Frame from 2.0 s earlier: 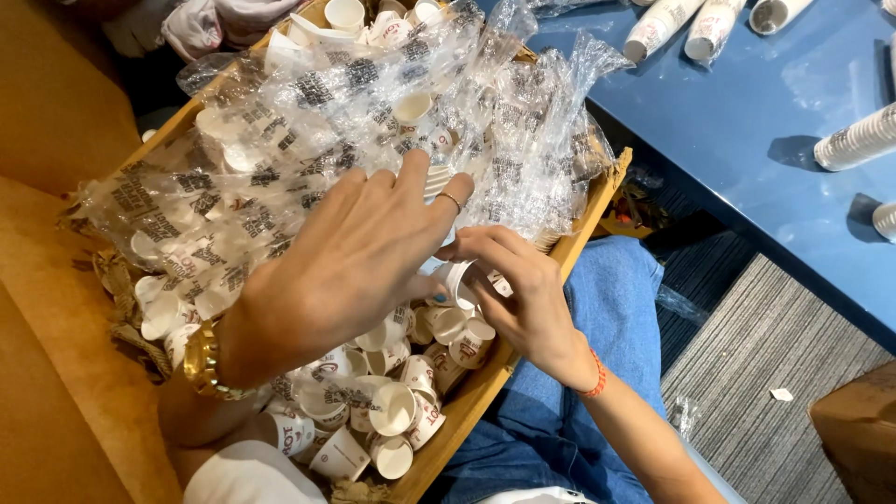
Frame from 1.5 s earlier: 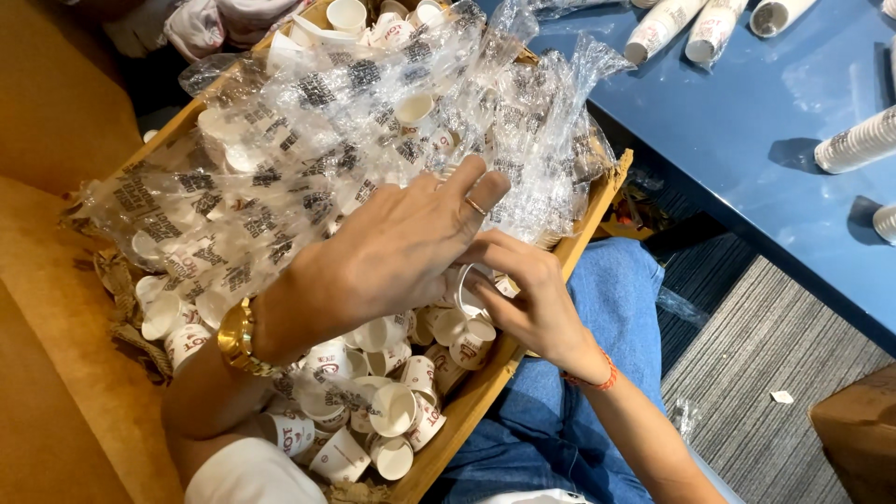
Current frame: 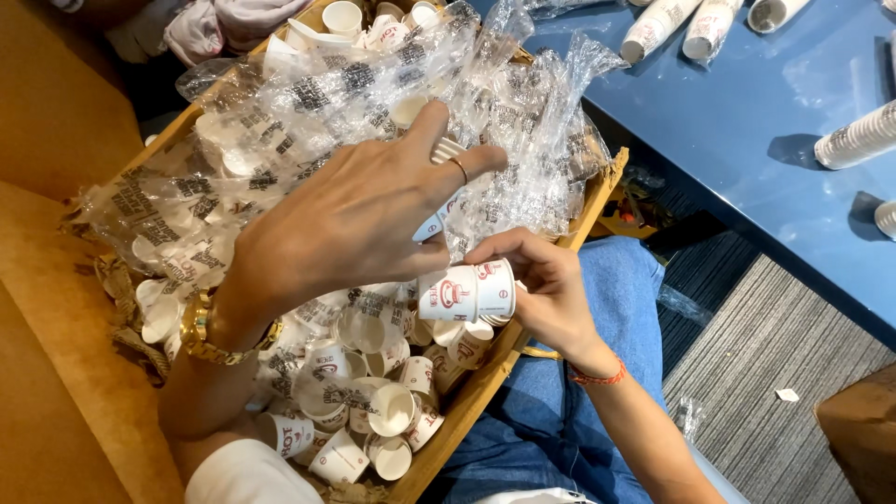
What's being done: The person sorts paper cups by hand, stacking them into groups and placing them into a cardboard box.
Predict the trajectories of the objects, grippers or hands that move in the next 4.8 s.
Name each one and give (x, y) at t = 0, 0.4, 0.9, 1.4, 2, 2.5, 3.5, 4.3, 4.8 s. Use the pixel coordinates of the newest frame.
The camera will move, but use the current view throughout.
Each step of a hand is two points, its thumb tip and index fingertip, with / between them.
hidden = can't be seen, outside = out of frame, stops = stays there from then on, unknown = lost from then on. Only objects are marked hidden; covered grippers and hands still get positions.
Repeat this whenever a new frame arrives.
stack of nested white paper cups: (440, 189) (431, 188) (418, 231) (503, 279) (503, 273) hidden hidden hidden (447, 221)
white paper cup with red logo: (448, 294) (430, 284) (482, 234) hidden hidden hidden hidden hidden hidden
white paper cup with red print: (494, 290) (486, 283) (545, 257) hidden hidden (526, 257) (521, 271) stops
left hand: (435, 248)/(494, 155) (423, 246)/(470, 180) (393, 251)/(456, 192) (449, 300)/(545, 235) (440, 286)/(518, 269) (431, 303)/(492, 228) (438, 247)/(424, 243) (447, 261)/(442, 220) (442, 232)/(422, 172)
right hand: (483, 279)/(475, 259) (482, 281)/(472, 255) (511, 254)/(518, 222) (491, 277)/(492, 249) (492, 286)/(492, 236) (474, 289)/(472, 309) (450, 368)/(440, 336) (430, 393)/(401, 355) (451, 320)/(421, 316)

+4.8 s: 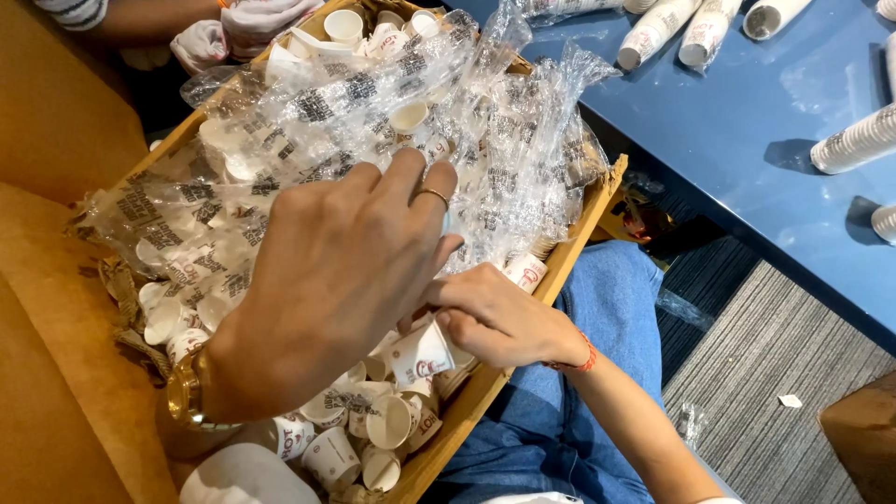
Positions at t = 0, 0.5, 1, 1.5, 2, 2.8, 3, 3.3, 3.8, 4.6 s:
stack of nested white paper cups: (448, 224) (448, 246) (478, 268) (470, 275) (467, 254) (463, 228) (462, 222) (480, 202) (489, 171) (472, 151)
small paper cups with red logo: (419, 353) (498, 243) (503, 275) hidden hidden hidden hidden hidden hidden hidden
left hand: (443, 235)/(423, 176) (461, 269)/(440, 208) (474, 307)/(479, 217) (444, 291)/(446, 238) (441, 293)/(480, 214) (455, 283)/(476, 216) (470, 251)/(507, 175) (482, 232)/(516, 186) (510, 193)/(500, 149) (500, 173)/(483, 107)
right hand: (452, 322)/(422, 319) (537, 218)/(497, 212) (510, 237)/(478, 229) (484, 234)/(453, 235) (467, 243)/(455, 257) (481, 241)/(465, 246) (478, 227)/(495, 219) (479, 230)/(507, 219) (506, 183)/(508, 183) (476, 147)/(479, 157)

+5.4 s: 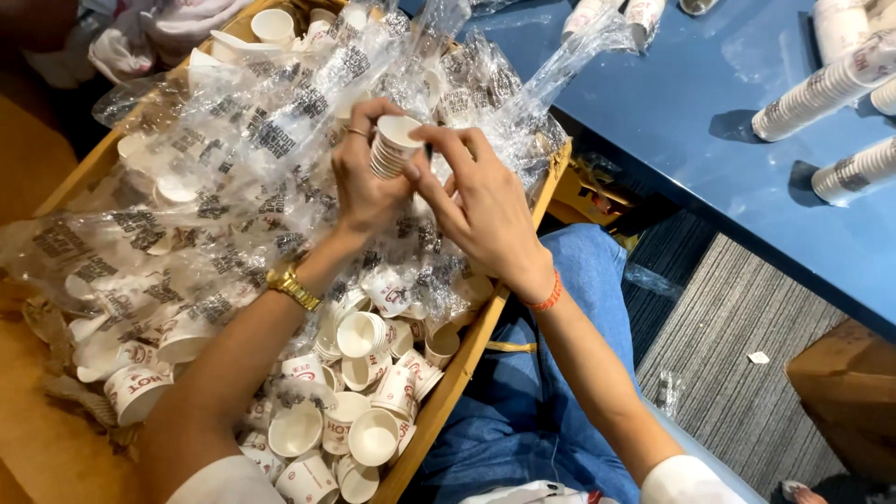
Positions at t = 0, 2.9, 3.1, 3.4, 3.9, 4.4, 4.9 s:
stack of nested white paper cups: (393, 146) hidden (427, 186) (458, 185) (415, 204) (451, 225) (459, 214)
white paper cup with red print: hidden hidden hidden hidden (520, 264) (521, 204) (522, 195)

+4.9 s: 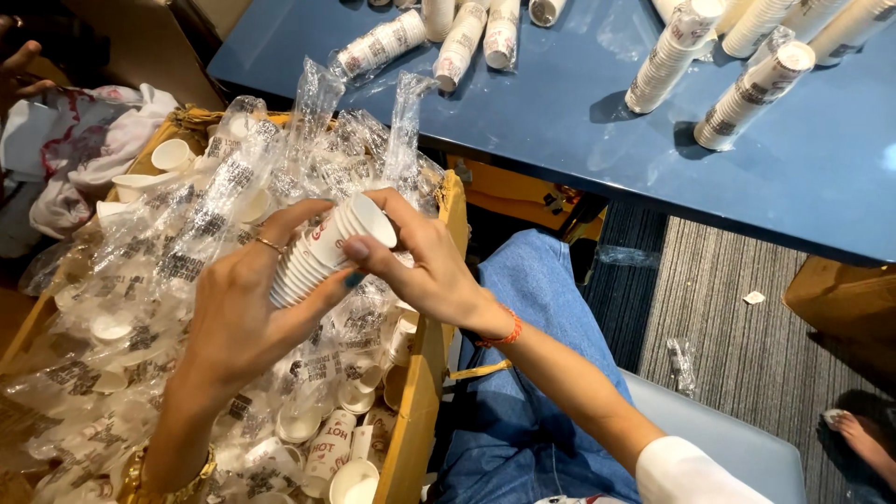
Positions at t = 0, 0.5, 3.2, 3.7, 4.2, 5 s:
stack of nested white paper cups: (319, 256) (237, 242) hidden hidden hidden (342, 243)
white paper cup with red print: (364, 224) (332, 268) hidden hidden hidden hidden
left hand: (345, 278)/(324, 215) (226, 236)/(213, 218) outside (625, 482)/(675, 477) (452, 336)/(493, 303) (345, 279)/(339, 197)
right hand: (359, 240)/(350, 212) (331, 298)/(338, 256) unknown

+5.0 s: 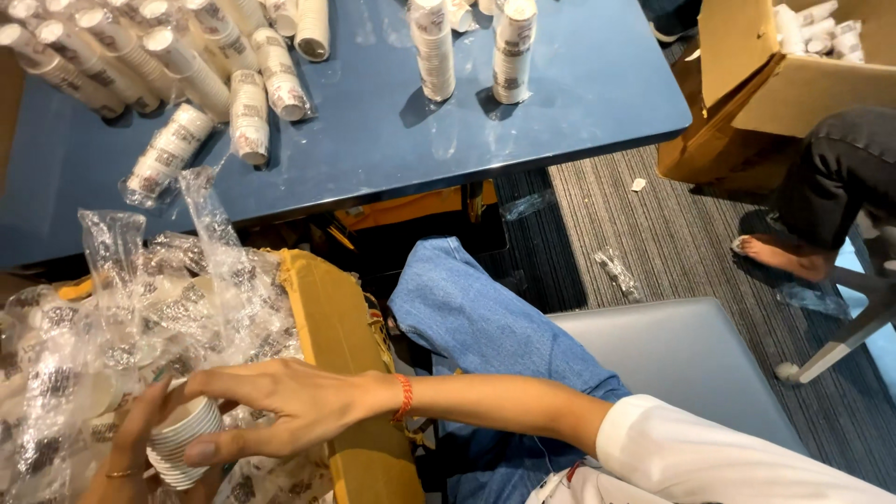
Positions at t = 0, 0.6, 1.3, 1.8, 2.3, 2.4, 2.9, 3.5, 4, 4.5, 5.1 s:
stack of nested white paper cups: (183, 438) outside outside outside outside outside outside outside outside stops
left hand: (219, 458)/(162, 383) outside outside (65, 496)/outside outside outside outside outside outside outside outside
right hand: (214, 451)/(184, 407) outside outside outside outside outside outside outside outside outside outside

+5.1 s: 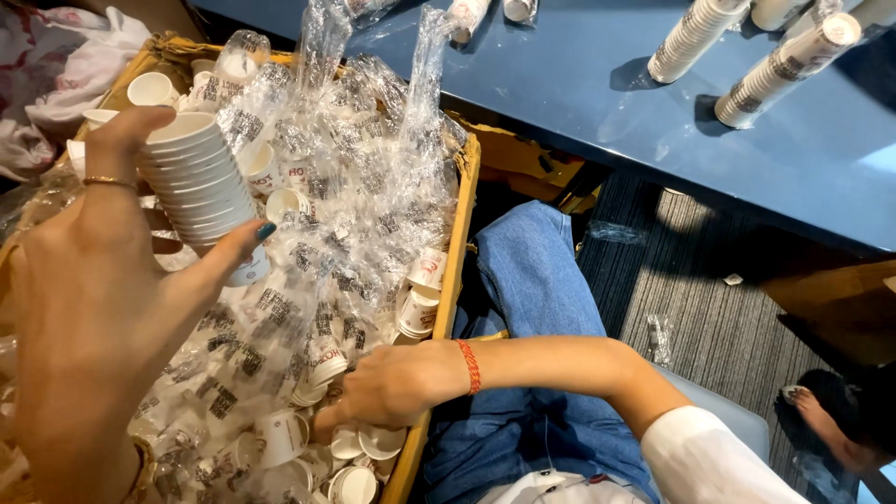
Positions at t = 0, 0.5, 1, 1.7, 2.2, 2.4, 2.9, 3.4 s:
stack of nested white paper cups: (200, 193) (148, 164) (248, 239) (257, 246) (284, 261) (281, 272) (313, 289) (343, 309)
few paper cups with red logo: hidden (261, 407) (325, 159) (328, 210) (347, 214) (343, 234) (366, 269) (394, 287)
left hand: (247, 228)/(140, 119) (196, 203)/(96, 84) (252, 295)/(214, 149) (255, 294)/(279, 186) (210, 282)/(296, 199) (208, 276)/(295, 201) (242, 288)/(325, 200) (294, 320)/(376, 252)
right hand: (366, 422)/(323, 431) (319, 405)/(241, 397) (351, 199)/(323, 152) (347, 210)/(324, 154) (366, 211)/(331, 182) (357, 228)/(325, 203) (365, 270)/(341, 240) (372, 298)/(337, 270)

